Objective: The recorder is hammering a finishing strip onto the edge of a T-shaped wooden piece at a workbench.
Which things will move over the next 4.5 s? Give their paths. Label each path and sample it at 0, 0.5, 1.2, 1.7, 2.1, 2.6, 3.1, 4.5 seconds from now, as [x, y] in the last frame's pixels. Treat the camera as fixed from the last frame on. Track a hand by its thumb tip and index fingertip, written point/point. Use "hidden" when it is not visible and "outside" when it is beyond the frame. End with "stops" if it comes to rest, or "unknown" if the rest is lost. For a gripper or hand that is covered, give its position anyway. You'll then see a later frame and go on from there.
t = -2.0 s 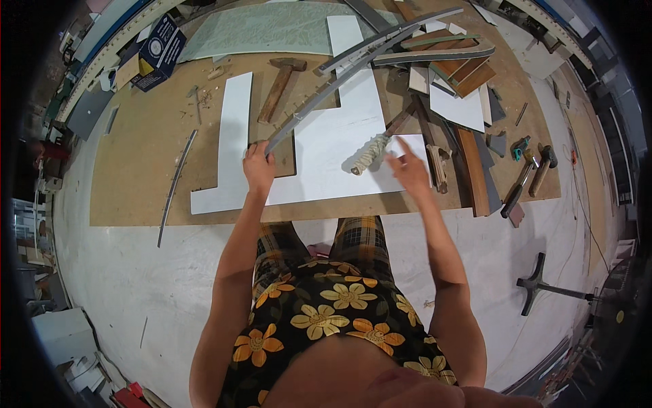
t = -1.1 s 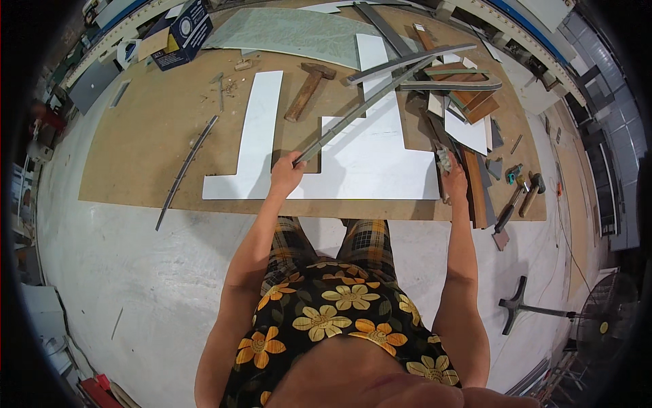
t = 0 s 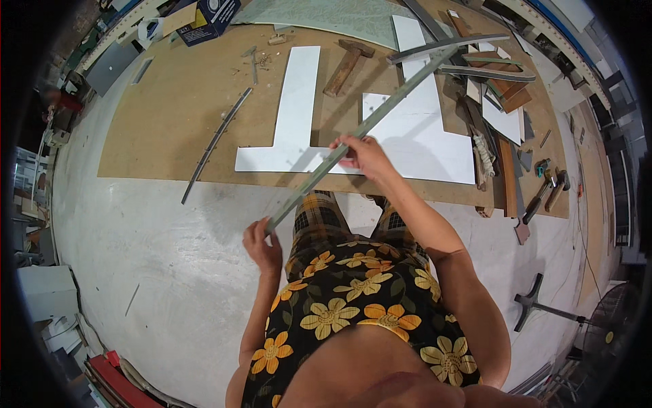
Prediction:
long gray-green strip studded with nails: [367, 126] [356, 156] [364, 152] [374, 152] [386, 154] [368, 155] [366, 160] [346, 152]
large wooden-handled hammer: [345, 66] [345, 66] [345, 66] [345, 66] [345, 66] [345, 66] [345, 66] [359, 61]
left hand: [271, 231]/[267, 218] [244, 194]/[244, 184] [243, 157]/[248, 146] [247, 161]/[244, 150] [244, 157]/[245, 143] [242, 160]/[243, 148] [250, 162]/[248, 150] [268, 160]/[261, 147]
right hand: [345, 133]/[338, 140] [346, 158]/[338, 169] [392, 166]/[387, 165] [434, 162]/[440, 151] [440, 168]/[444, 163] [530, 186]/[531, 184] [490, 162]/[493, 158] [350, 66]/[352, 71]

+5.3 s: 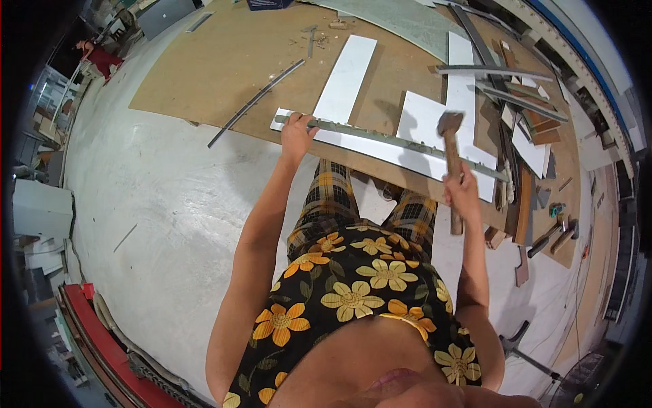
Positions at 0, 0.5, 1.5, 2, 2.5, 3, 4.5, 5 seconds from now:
long gray-green strip studded with nails: [392, 141] [383, 141] [382, 143] [382, 144] [383, 143] [384, 143] [375, 137] [375, 137]
large wooden-handled hammer: [452, 158] [359, 141] [336, 128] [329, 127] [330, 127] [330, 125] [352, 133] [352, 134]
small dark metal nail punch: hidden hidden [309, 122] [310, 124] [310, 123] [310, 122] [328, 128] [328, 128]
left hand: [316, 130]/[312, 118] [309, 128]/[305, 116] [315, 122]/[312, 117] [316, 122]/[311, 120] [316, 122]/[312, 120] [316, 122]/[311, 120] [332, 129]/[330, 126] [331, 128]/[329, 125]
right hand: [444, 178]/[449, 161] [359, 161]/[356, 146] [335, 144]/[334, 138] [328, 144]/[326, 136] [328, 143]/[327, 135] [329, 142]/[327, 133] [350, 150]/[349, 142] [350, 150]/[350, 144]

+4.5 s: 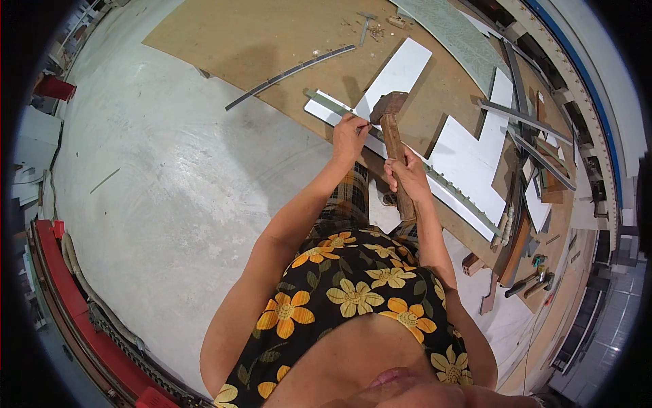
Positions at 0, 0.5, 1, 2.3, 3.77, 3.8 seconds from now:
large wooden-handled hammer: [394, 145] [394, 145] [387, 143] [400, 154] [420, 167] [418, 167]
small dark metal nail punch: [363, 126] [362, 127] [360, 128] [374, 136] [390, 144] [389, 144]
left hand: [367, 129]/[365, 125] [366, 128]/[364, 124] [363, 129]/[361, 125] [376, 136]/[375, 134] [393, 146]/[390, 140] [393, 147]/[390, 140]
right hand: [387, 161]/[385, 151] [386, 161]/[386, 153] [381, 161]/[381, 154] [394, 172]/[392, 162] [411, 184]/[411, 168] [410, 185]/[409, 169]

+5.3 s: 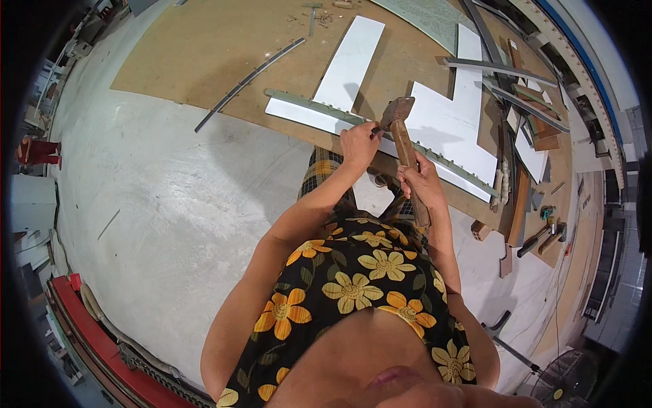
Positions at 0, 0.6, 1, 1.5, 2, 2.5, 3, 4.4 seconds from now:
large wooden-handled hammer: [404, 149] [402, 148] [414, 149] [428, 161] [422, 162] [441, 163] [436, 165] [447, 172]
small dark metal nail punch: [376, 131] [375, 131] [384, 135] [394, 139] [394, 137] [408, 145] [410, 144] [405, 142]
left hand: [379, 135]/[374, 127] [377, 135]/[374, 133] [380, 139]/[376, 127] [394, 145]/[392, 135] [393, 144]/[391, 136] [408, 150]/[407, 138] [411, 146]/[408, 143] [406, 145]/[405, 137]
right hand: [400, 168]/[397, 154] [398, 167]/[396, 154] [407, 169]/[407, 158] [423, 180]/[421, 162] [418, 182]/[415, 165] [434, 183]/[432, 164] [430, 185]/[429, 165] [440, 190]/[440, 173]

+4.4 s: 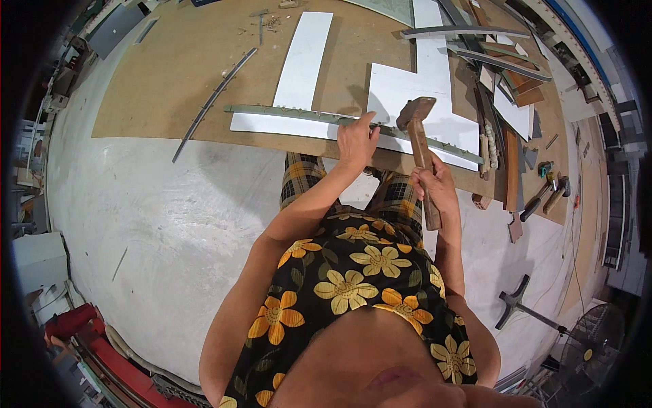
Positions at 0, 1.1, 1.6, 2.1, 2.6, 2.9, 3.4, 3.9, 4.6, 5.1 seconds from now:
large wooden-handled hammer: [421, 149] [428, 155] [441, 156] [438, 160] [440, 162] [459, 166] [469, 186] stops
small dark metal nail punch: [374, 126] [401, 135] [401, 136] [413, 140] [412, 141] hidden hidden hidden hidden hidden
left hand: [376, 130]/[372, 122] [402, 136]/[400, 133] [404, 140]/[401, 130] [414, 144]/[412, 136] [412, 146]/[411, 136] [408, 144]/[408, 132] [428, 176]/[434, 169] [426, 171]/[426, 169] [435, 138]/[438, 136] [432, 136]/[431, 136]
right hand: [416, 169]/[414, 151] [422, 175]/[419, 159] [434, 175]/[433, 156] [431, 178]/[430, 162] [433, 181]/[432, 167] [451, 183]/[449, 171] [459, 200]/[459, 187] [462, 204]/[462, 193] stops

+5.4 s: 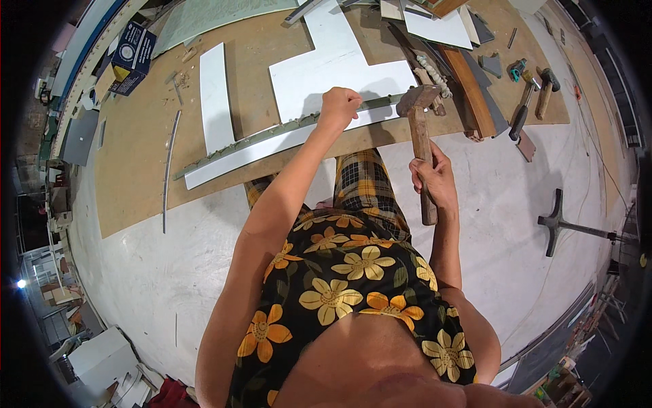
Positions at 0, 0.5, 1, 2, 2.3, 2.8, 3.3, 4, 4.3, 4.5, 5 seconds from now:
large wooden-handled hammer: [420, 139] [420, 138] [405, 130] [393, 120] [393, 119] [387, 121] [388, 117] [389, 117] [388, 117] [385, 120] [400, 117]
right hand: [414, 161]/[412, 142] [414, 162]/[411, 142] [401, 154]/[398, 134] [388, 143]/[385, 126] [388, 141]/[385, 124] [383, 140]/[379, 124] [385, 140]/[382, 126] [386, 140]/[382, 119] [386, 141]/[383, 121] [384, 142]/[381, 123] [396, 139]/[394, 124]

